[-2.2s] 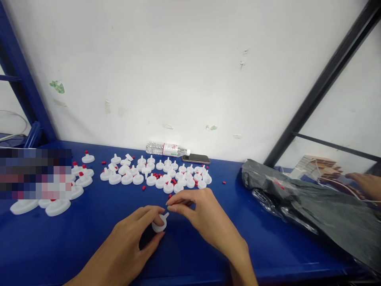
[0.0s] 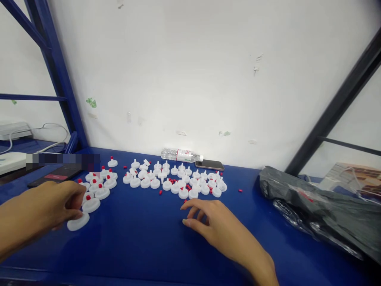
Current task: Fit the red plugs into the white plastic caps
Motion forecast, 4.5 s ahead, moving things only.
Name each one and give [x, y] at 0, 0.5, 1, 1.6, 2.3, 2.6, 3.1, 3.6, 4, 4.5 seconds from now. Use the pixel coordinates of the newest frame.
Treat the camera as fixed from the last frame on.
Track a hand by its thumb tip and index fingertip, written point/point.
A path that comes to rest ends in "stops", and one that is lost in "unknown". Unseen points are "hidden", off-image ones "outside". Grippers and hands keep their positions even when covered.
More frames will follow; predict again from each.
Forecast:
white plastic cap: [78, 222] [81, 213] [84, 201] stops
white plastic cap: [217, 192] [217, 191] [207, 217] [207, 217] [182, 219] [182, 218] [184, 223] [184, 224] [185, 225] [181, 235]
small red plug: [78, 214] [81, 204] [84, 192] stops
small red plug: [240, 191] hidden hidden hidden [244, 206] [242, 199] [187, 213] hidden hidden hidden
right hand: [185, 220]/[179, 211] [223, 190]/[218, 182] [232, 184]/[225, 184] [243, 199]/[234, 188] [246, 205]/[247, 210] [243, 199]/[241, 204] [186, 212]/[183, 215] [183, 214]/[176, 217] [183, 216]/[179, 217] [179, 223]/[183, 231]

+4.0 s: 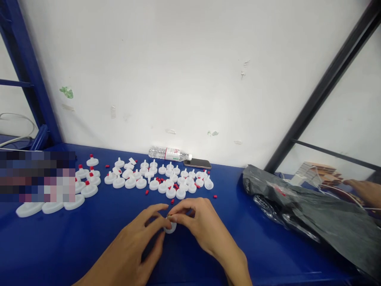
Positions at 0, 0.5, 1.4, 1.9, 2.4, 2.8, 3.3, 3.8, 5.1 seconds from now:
white plastic cap: [170, 226] [166, 237] [95, 205] [90, 205] stops
white plastic cap: [181, 193] [181, 193] [181, 193] [185, 204] [182, 215] [182, 215] [182, 215] [180, 216] [107, 224]
small red plug: [215, 196] [215, 196] hidden hidden hidden [211, 200] [188, 202] [180, 209] hidden
left hand: [159, 231]/[173, 225] [165, 231]/[173, 233] [94, 191]/[92, 201] [88, 195]/[89, 201] [132, 204]/[133, 200] [174, 256]/[193, 225] [174, 260]/[190, 229] [173, 254]/[187, 221] [107, 210]/[97, 221]
right hand: [169, 216]/[165, 219] [164, 225]/[169, 232] [188, 204]/[184, 184] [188, 197]/[187, 199] [215, 194]/[213, 186] [213, 198]/[211, 203] [189, 201]/[185, 203] [181, 209]/[180, 214] [195, 200]/[184, 199]

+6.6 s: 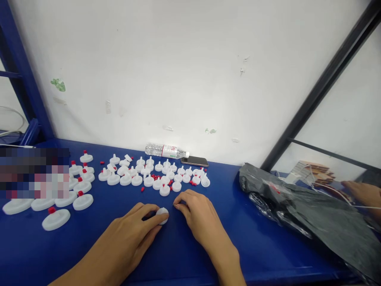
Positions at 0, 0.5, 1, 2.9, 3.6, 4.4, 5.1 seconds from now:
white plastic cap: [162, 214] [164, 213] [163, 214] [78, 213] stops
white plastic cap: [176, 187] [176, 187] [176, 187] [176, 207] [159, 218] [156, 220] [156, 216]
small red plug: [171, 199] [175, 200] [164, 210] hidden [75, 205] stops
left hand: [157, 223]/[169, 218] [157, 225]/[172, 215] [156, 228]/[174, 219] [119, 199]/[117, 193] [160, 221]/[164, 212] [158, 222]/[159, 221] [158, 220]/[160, 216]
right hand: [178, 204]/[174, 207] [175, 203]/[165, 191] [165, 210]/[157, 210] [180, 197]/[167, 194] [177, 202]/[172, 186] [170, 210]/[168, 211] [169, 220]/[160, 208]

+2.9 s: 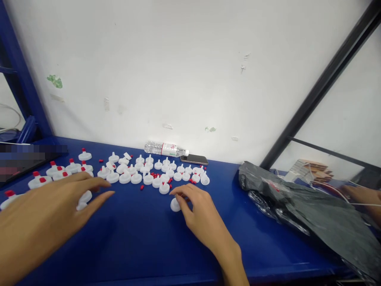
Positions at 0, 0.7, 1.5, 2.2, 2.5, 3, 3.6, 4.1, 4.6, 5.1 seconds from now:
white plastic cap: [176, 205] [158, 216] [156, 218] [156, 214] [157, 215] [160, 218] [160, 219] [161, 219] [160, 222] [142, 248]
left hand: [119, 197]/[116, 191] [160, 219]/[164, 210] [157, 220]/[159, 219] [157, 217]/[159, 214] [156, 221]/[158, 212] [160, 223]/[160, 220] [161, 223]/[162, 214] [160, 225]/[162, 216] [153, 211]/[157, 218] [150, 206]/[147, 225]
right hand: [180, 195]/[167, 192] [176, 200]/[172, 184] [170, 208]/[168, 209] [169, 218]/[159, 206] [186, 193]/[185, 190] [165, 232]/[155, 209] [200, 195]/[199, 208] [174, 230]/[169, 216] [159, 238]/[158, 220] [135, 269]/[141, 242]

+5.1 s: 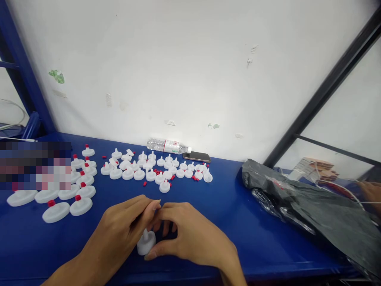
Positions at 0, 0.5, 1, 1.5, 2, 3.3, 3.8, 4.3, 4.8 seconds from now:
white plastic cap: [146, 243] [142, 250] [146, 247] [151, 239] [157, 231] hidden hidden [8, 225] [8, 225]
white plastic cap: [164, 187] [164, 187] [164, 187] [164, 187] [164, 187] [164, 187] [163, 189] [157, 199] [158, 210]
left hand: [154, 202]/[151, 221] [156, 209]/[157, 221] [161, 213]/[168, 215] [168, 223]/[174, 201] [159, 225]/[174, 195] unknown
right hand: [140, 264]/[145, 237] [134, 271]/[146, 250] [141, 264]/[161, 251] [176, 214]/[172, 220] [169, 231]/[147, 240] [192, 192]/[180, 197] [170, 201]/[162, 183] [169, 201]/[159, 188] [157, 218]/[159, 209]

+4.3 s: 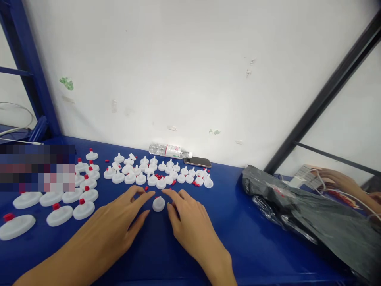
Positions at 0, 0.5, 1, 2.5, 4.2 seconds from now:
white plastic cap: [158, 204] [160, 216] [159, 216] [158, 218] [147, 222]
small red plug: hidden [153, 196] hidden hidden [150, 214]
left hand: [144, 208]/[153, 195] [147, 206]/[154, 208] [142, 206]/[152, 207] [152, 201]/[161, 203] [148, 211]/[155, 217]
right hand: [170, 206]/[161, 193] [159, 223]/[161, 214] [159, 224]/[160, 214] [157, 224]/[160, 217] [152, 236]/[155, 217]

